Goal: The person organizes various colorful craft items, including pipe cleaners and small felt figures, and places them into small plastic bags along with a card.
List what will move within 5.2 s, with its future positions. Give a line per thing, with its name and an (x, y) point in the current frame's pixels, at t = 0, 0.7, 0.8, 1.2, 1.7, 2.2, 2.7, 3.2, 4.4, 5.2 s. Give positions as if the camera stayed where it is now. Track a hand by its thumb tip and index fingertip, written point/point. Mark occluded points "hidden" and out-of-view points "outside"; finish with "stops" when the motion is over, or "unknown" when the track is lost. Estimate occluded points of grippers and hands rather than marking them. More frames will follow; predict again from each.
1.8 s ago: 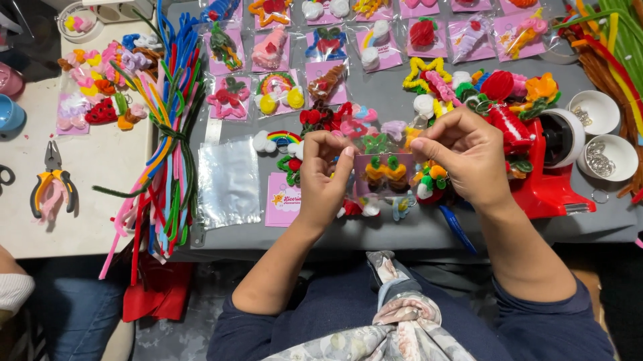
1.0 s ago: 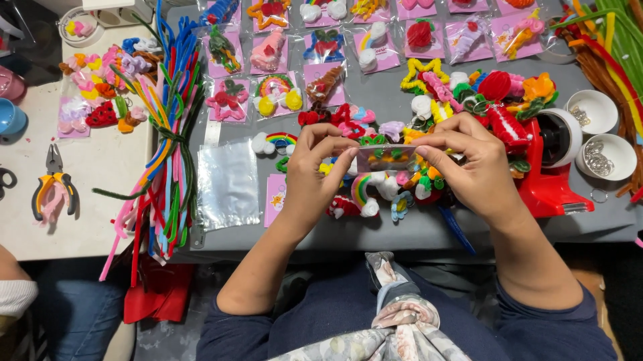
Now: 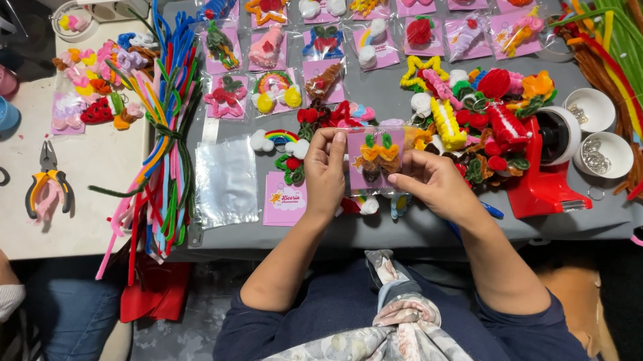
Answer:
bagged orange and brown charms on pink card: (377, 159) (376, 159) (377, 160) (375, 163) (377, 168) (322, 165) (319, 158) (320, 156) (317, 157) (329, 151)
left hand: (337, 134)/(347, 136) (341, 136)/(349, 138) (342, 137)/(349, 140) (341, 133)/(348, 139) (346, 129)/(355, 133) (345, 126)/(344, 129) (330, 128)/(352, 128) (309, 129)/(354, 129) (341, 115)/(345, 125) (338, 122)/(348, 125)
right hand: (388, 177)/(388, 172) (412, 148)/(414, 125) (416, 141)/(427, 114) (413, 141)/(410, 140) (419, 157)/(417, 154) (572, 167)/(579, 163) (580, 201)/(577, 196) (589, 220)/(590, 216) (473, 174)/(473, 167) (347, 149)/(356, 116)

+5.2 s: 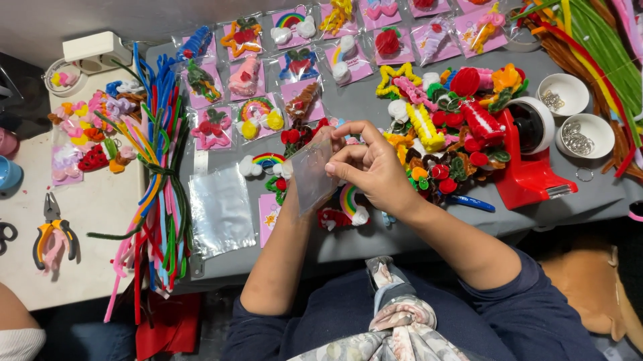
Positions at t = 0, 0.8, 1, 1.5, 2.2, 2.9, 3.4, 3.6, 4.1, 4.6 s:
bagged orange and brown charms on pink card: (314, 168) (313, 173) (315, 173) (356, 163) (375, 157) (381, 160) (382, 100) (374, 82) (343, 92) (344, 96)
left hand: (321, 139)/(331, 140) (323, 143)/(335, 138) (321, 133)/(329, 132) (319, 141)/(324, 134) (350, 145)/(356, 141) (356, 152)/(363, 150) (323, 138)/(321, 116) (286, 137)/(287, 119) (307, 140)/(310, 131) (332, 123)/(331, 117)
right hand: (329, 166)/(333, 134) (327, 173)/(336, 154) (331, 181)/(338, 161) (381, 133)/(374, 140) (393, 115)/(394, 125) (398, 121)/(400, 130) (407, 89)/(403, 79) (395, 65)/(387, 41) (361, 85)/(365, 62) (398, 90)/(404, 89)

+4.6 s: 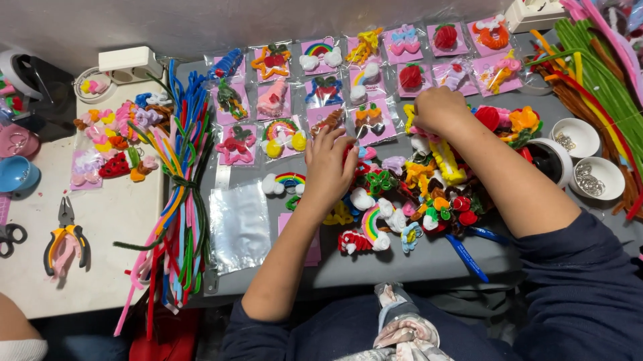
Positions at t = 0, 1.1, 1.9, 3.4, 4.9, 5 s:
yellow star charm: (412, 118) hidden (417, 135) (419, 152) hidden hidden
left hand: (357, 149)/(355, 143) (350, 136)/(345, 114) (351, 165)/(346, 134) (322, 242)/(321, 230) (302, 244)/(302, 229) (269, 235)/(266, 222)
right hand: (415, 121)/(421, 120) (379, 146)/(378, 113) (452, 90)/(451, 88) (421, 145)/(412, 137) (360, 152)/(341, 126) (383, 169)/(366, 141)

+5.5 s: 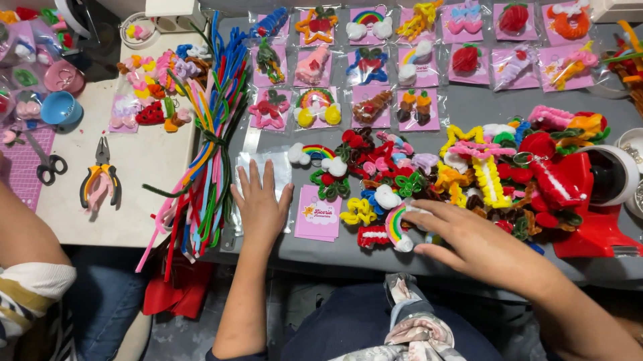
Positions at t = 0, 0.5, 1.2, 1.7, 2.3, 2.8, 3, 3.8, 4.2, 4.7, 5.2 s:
pink logo card: (318, 213) (318, 213) (318, 213) (318, 213) (318, 213) (318, 213) (318, 213) (312, 209) (318, 208) (392, 188) (431, 147)
empty clear plastic bag: (263, 191) (263, 191) (263, 191) (265, 190) (263, 190) (254, 187) (254, 189) (250, 188) (251, 189) (252, 187) (316, 201)
left hand: (289, 186)/(269, 162) (270, 175)/(249, 159) (258, 237)/(244, 205) (255, 233)/(241, 209) (259, 237)/(239, 206) (259, 175)/(263, 171) (231, 176)/(238, 173) (228, 182)/(236, 179) (229, 184)/(236, 182) (243, 183)/(252, 182) (327, 204)/(332, 207)
right hand: (416, 251)/(400, 217) (335, 246)/(330, 229) (278, 148)/(274, 146) (278, 161)/(270, 149) (268, 153)/(264, 152) (285, 158)/(280, 156) (307, 169)/(301, 160) (335, 236)/(324, 214) (326, 231)/(326, 224) (399, 183)/(396, 179) (448, 150)/(451, 108)

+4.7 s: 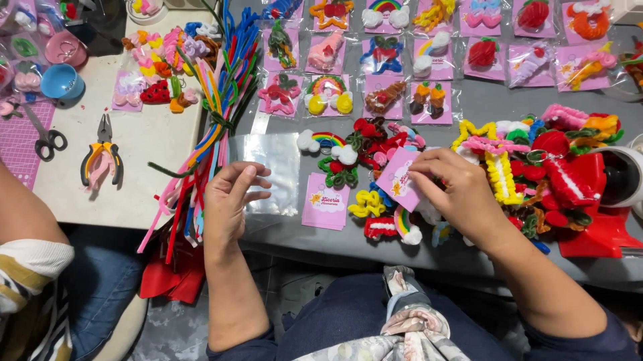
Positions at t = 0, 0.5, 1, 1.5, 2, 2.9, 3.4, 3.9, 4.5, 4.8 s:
pink logo card: (404, 178) (448, 138) (399, 151) (444, 124) (409, 148) (376, 194) (380, 188) (368, 132) (345, 119) (337, 123)
empty clear plastic bag: (263, 170) (329, 187) (353, 193) (362, 186) (368, 191) (373, 203) (377, 199) (371, 143) (352, 132) (342, 134)
left hand: (252, 166)/(260, 167) (338, 191)/(343, 194) (361, 196)/(363, 200) (366, 190)/(369, 195) (373, 193)/(377, 198) (370, 174)/(377, 178) (375, 176)/(381, 171) (356, 123)/(358, 109) (331, 105)/(334, 92) (322, 109)/(326, 100)
right hand: (411, 174)/(408, 170) (466, 141)/(472, 98) (424, 152)/(415, 112) (470, 119)/(479, 77) (434, 143)/(426, 108) (399, 175)/(381, 166) (403, 164)/(385, 154) (510, 112)/(498, 91) (432, 189)/(424, 174) (425, 180)/(419, 175)

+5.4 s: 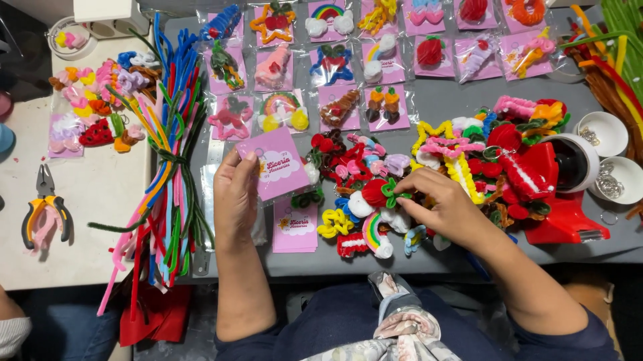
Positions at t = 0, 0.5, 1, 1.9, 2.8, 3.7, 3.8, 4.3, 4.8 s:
pink logo card: (273, 163) (261, 184) (261, 186) (261, 190) (259, 189) (253, 190) (253, 190) (252, 190) (247, 191)
empty clear plastic bag: (278, 178) (253, 196) (251, 198) (251, 200) (250, 199) (245, 200) stops
red fruit charm with green leaves: (381, 193) (409, 164) (386, 177) stops
red star charm with pink bow: (350, 167) (350, 167) (350, 167) (354, 159) (326, 172) stops
lavender flower charm: (398, 163) (398, 163) (398, 163) hidden hidden (363, 182) (348, 181) (342, 190) (342, 190)
left hand: (252, 152)/(257, 141) (240, 175)/(247, 168) (241, 177)/(248, 170) (241, 182)/(247, 173) (238, 180)/(245, 173) (233, 182)/(240, 172) (233, 181)/(240, 172) (232, 182)/(239, 172) (228, 184)/(233, 175)
right hand: (400, 199)/(393, 192) (433, 169)/(433, 161) (388, 192)/(387, 188) (376, 158)/(370, 151) (358, 168)/(356, 167) (387, 184)/(383, 177) (367, 191)/(366, 187) (375, 143)/(373, 135) (380, 147)/(373, 137)

